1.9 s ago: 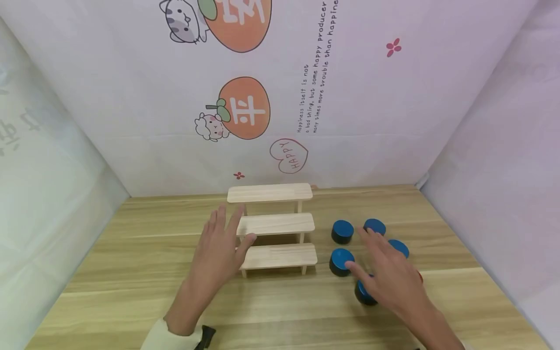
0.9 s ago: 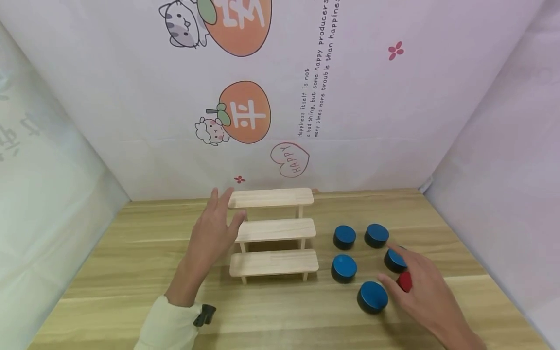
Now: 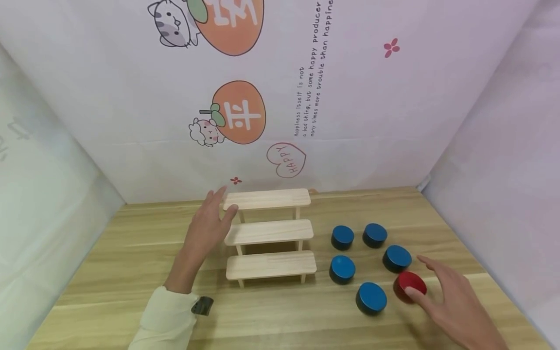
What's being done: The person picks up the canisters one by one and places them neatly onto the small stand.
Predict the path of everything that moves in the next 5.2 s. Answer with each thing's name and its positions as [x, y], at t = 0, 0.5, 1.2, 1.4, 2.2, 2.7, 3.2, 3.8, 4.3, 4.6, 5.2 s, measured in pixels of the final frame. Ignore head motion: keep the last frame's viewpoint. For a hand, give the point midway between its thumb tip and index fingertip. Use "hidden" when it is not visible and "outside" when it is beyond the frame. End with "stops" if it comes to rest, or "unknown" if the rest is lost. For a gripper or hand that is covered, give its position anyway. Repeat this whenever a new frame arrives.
red round canister: [409, 287] [409, 287] [409, 287] [409, 287] [407, 286] [407, 285] [409, 282] [398, 271] [382, 262] [372, 256] [351, 243]
right hand: [417, 273] [433, 280] [436, 285] [433, 283] [411, 283] [411, 283] [414, 277] [407, 266] [393, 256] [385, 250] [363, 239]

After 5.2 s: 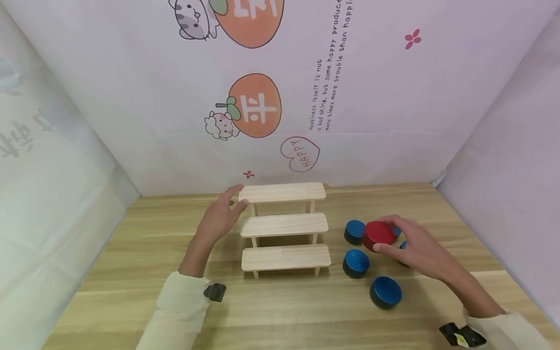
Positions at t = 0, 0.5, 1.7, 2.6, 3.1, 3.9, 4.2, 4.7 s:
red round canister: [379, 236] [363, 228] [333, 210] [313, 200] [296, 190] [269, 186] [261, 184] [256, 185]
right hand: [380, 234] [365, 224] [336, 208] [316, 199] [298, 190] [271, 184] [263, 183] [258, 184]

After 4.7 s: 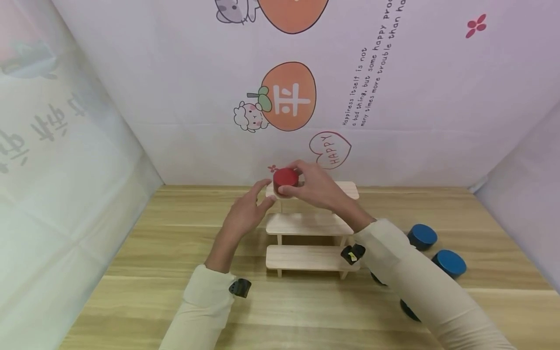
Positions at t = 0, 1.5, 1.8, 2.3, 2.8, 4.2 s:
right hand: [288, 180] [332, 184] [350, 187] [383, 198] [405, 208] [471, 228]

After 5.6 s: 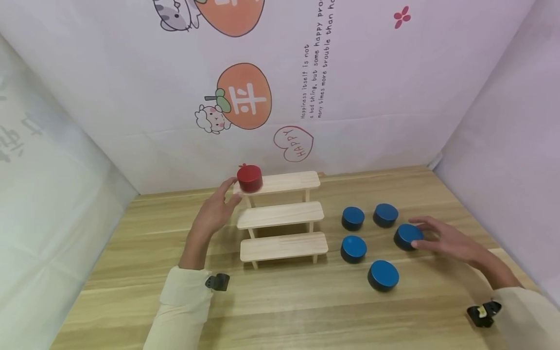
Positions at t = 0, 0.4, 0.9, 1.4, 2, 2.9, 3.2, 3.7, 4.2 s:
blue round canister: [409, 237] [408, 237] [409, 236] [406, 230] [398, 220] [377, 205] [370, 201] [361, 194] [349, 183]
right hand: [418, 230] [414, 232] [416, 231] [414, 226] [405, 215] [384, 200] [378, 196] [368, 190] [355, 179]

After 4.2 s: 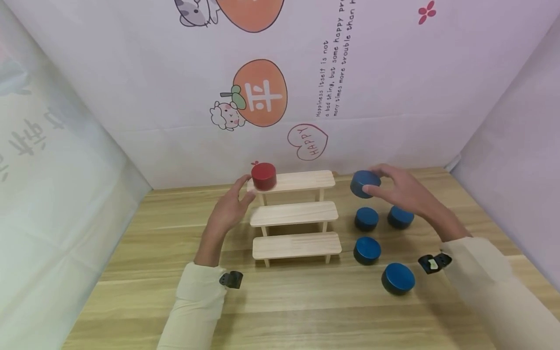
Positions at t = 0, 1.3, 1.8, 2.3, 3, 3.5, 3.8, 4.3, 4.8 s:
blue round canister: [366, 184] [326, 169] [313, 170] stops
right hand: [371, 179] [330, 165] [317, 164] [314, 167] [325, 169] [342, 178] [354, 183] [373, 196] [395, 211]

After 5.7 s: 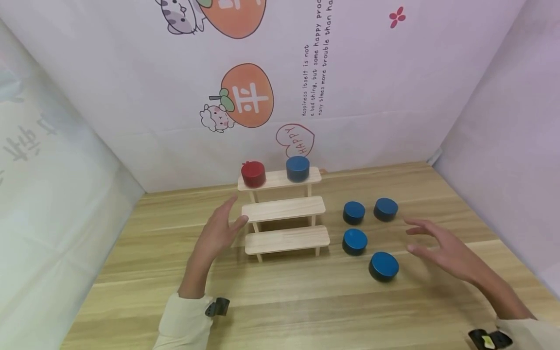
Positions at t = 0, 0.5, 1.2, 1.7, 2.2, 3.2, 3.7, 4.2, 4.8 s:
blue round canister: [383, 266] [383, 266] [383, 266] [383, 266] [380, 264] [369, 253] [363, 244] [345, 229] [323, 215]
right hand: [412, 232] [411, 251] [398, 258] [391, 261] [389, 261] [377, 249] [370, 240] [353, 225] [331, 210]

